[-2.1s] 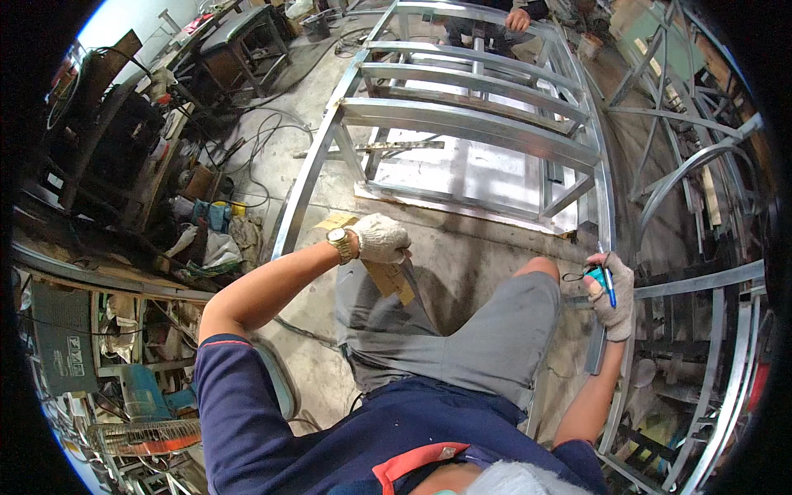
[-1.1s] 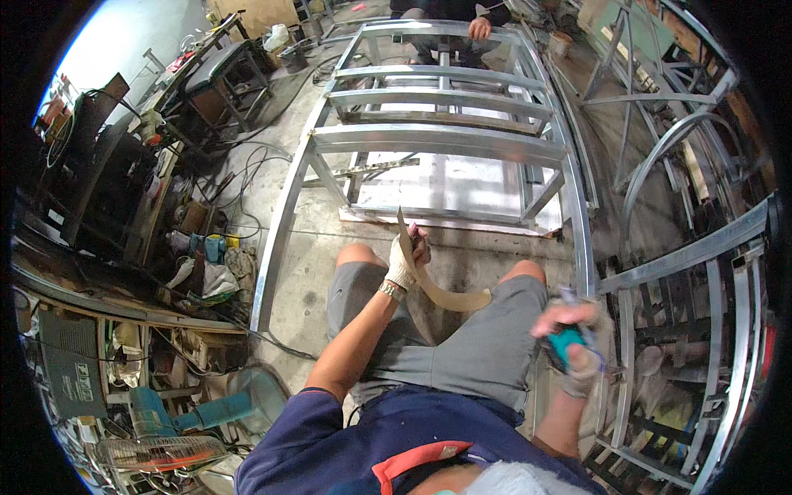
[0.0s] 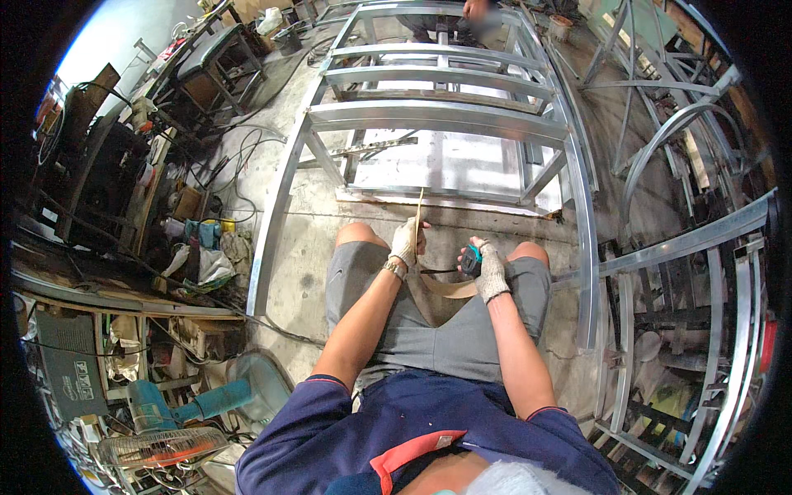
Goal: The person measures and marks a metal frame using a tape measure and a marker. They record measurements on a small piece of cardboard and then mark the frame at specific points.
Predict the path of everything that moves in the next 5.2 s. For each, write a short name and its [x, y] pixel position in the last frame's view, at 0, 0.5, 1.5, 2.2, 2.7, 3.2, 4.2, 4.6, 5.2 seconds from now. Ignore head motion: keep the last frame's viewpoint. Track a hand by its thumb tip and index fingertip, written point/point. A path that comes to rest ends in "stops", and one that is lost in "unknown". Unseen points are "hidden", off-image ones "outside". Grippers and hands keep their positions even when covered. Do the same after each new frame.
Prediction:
tan cardboard strip: [423, 275] [425, 274] [424, 272] [423, 274] [449, 230] [454, 245] [462, 275] stops
teal and black tape measure: [470, 260] [472, 261] [468, 263] [438, 273] hidden hidden [457, 273] hidden hidden
left hand: [416, 213]/[426, 225] [417, 213]/[428, 224] [419, 216]/[430, 227] [414, 210]/[431, 222] [395, 201]/[392, 201] [305, 123]/[276, 121] [319, 118]/[297, 107] [326, 116]/[289, 93] [335, 127]/[292, 98]
right hand: [475, 236]/[471, 241] [476, 237]/[471, 239] [468, 241]/[466, 243] [428, 282]/[440, 270] [441, 248]/[444, 252] [455, 240]/[457, 242] [442, 255]/[445, 259] [456, 244]/[466, 245] [446, 275]/[453, 265]

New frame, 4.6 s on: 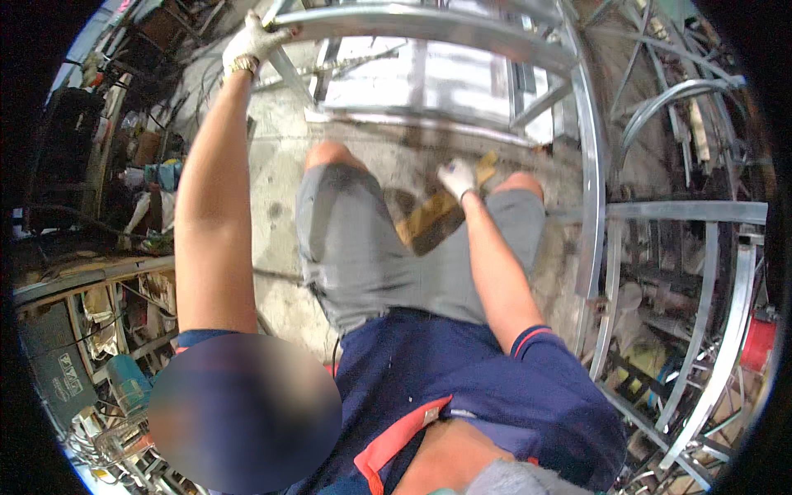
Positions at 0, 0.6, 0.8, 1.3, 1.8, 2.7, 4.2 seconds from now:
blue marker pen: hidden hidden hidden [429, 164] [451, 172] [454, 179] [451, 174]
left hand: [295, 30]/[253, 11] [304, 41]/[255, 15] [306, 40]/[257, 14] [302, 39]/[279, 4] outside/[335, 4] [318, 33]/[348, 14] [318, 25]/[350, 8]
right hand: [437, 168]/[448, 169] [425, 200]/[433, 190] [424, 198]/[435, 184] [416, 173]/[425, 161] [432, 169]/[436, 172] [434, 179]/[442, 176] [434, 175]/[442, 168]

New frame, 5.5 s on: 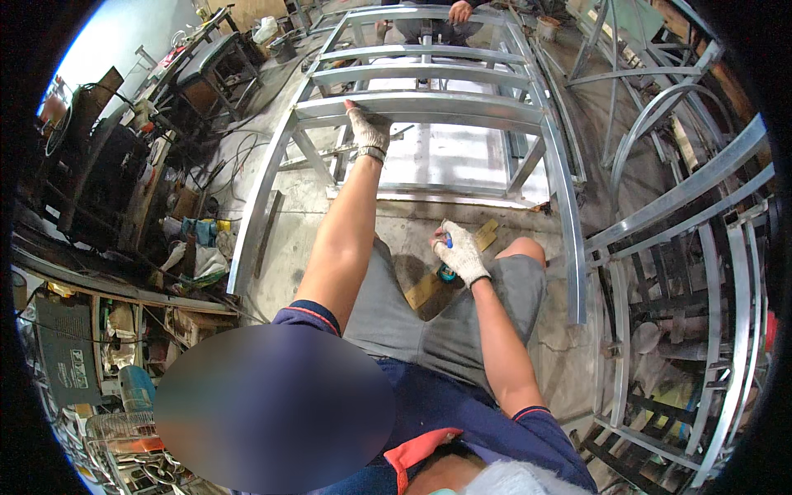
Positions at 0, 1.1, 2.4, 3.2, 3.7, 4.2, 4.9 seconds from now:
left hand: [341, 101]/[362, 92] [347, 96]/[364, 97] [351, 97]/[364, 111] stops

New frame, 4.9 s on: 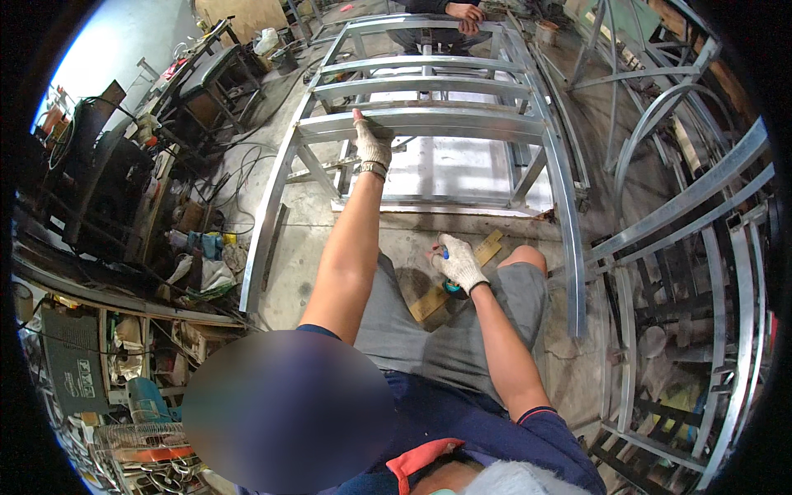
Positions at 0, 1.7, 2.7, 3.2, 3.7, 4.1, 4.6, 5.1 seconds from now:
left hand: [352, 109]/[366, 125] [352, 113]/[367, 115] [334, 124]/[359, 110] [338, 128]/[362, 111] [335, 125]/[358, 108] stops

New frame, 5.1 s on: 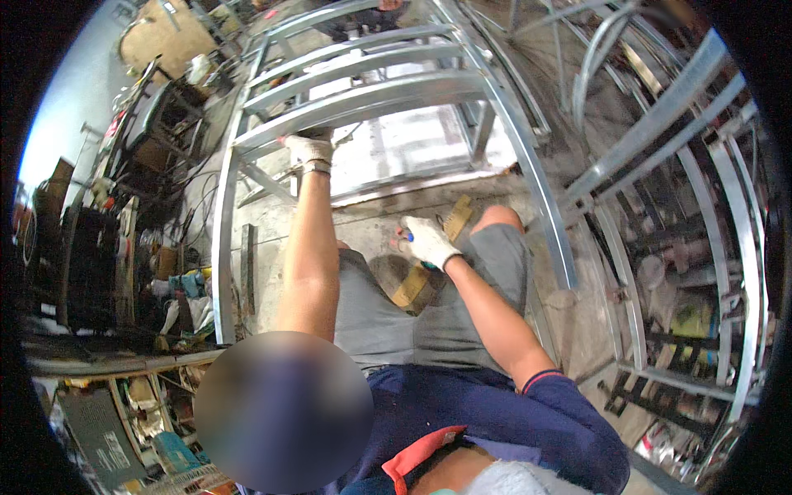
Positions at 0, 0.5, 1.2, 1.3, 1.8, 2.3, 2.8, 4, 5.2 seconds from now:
left hand: [271, 134]/[294, 109] [274, 127]/[294, 111] [273, 126]/[296, 108] [274, 122]/[295, 113] [295, 108]/[292, 141] [290, 107]/[295, 132] [290, 114]/[304, 115] [277, 127]/[296, 116] [286, 115]/[301, 115]

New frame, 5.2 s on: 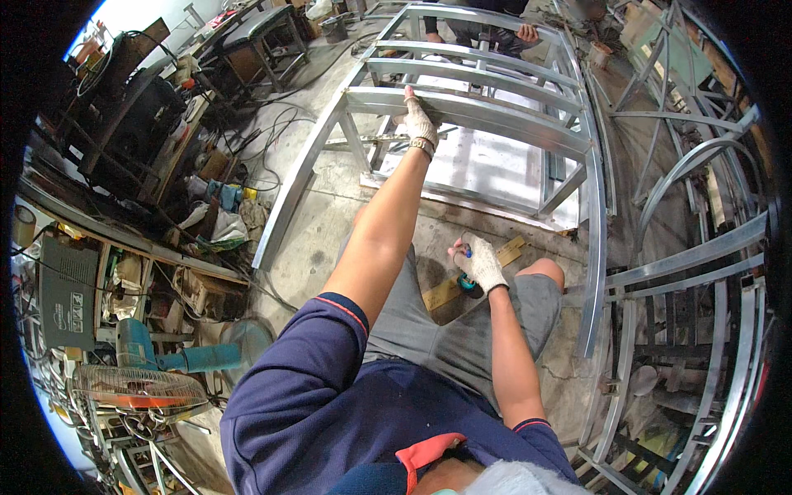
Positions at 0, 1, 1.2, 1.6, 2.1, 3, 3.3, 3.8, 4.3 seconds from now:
left hand: [402, 88]/[411, 94] [399, 90]/[409, 96] [400, 89]/[410, 95] [401, 90]/[406, 97] [401, 88]/[412, 102] [383, 104]/[405, 97] [385, 104]/[405, 97] stops

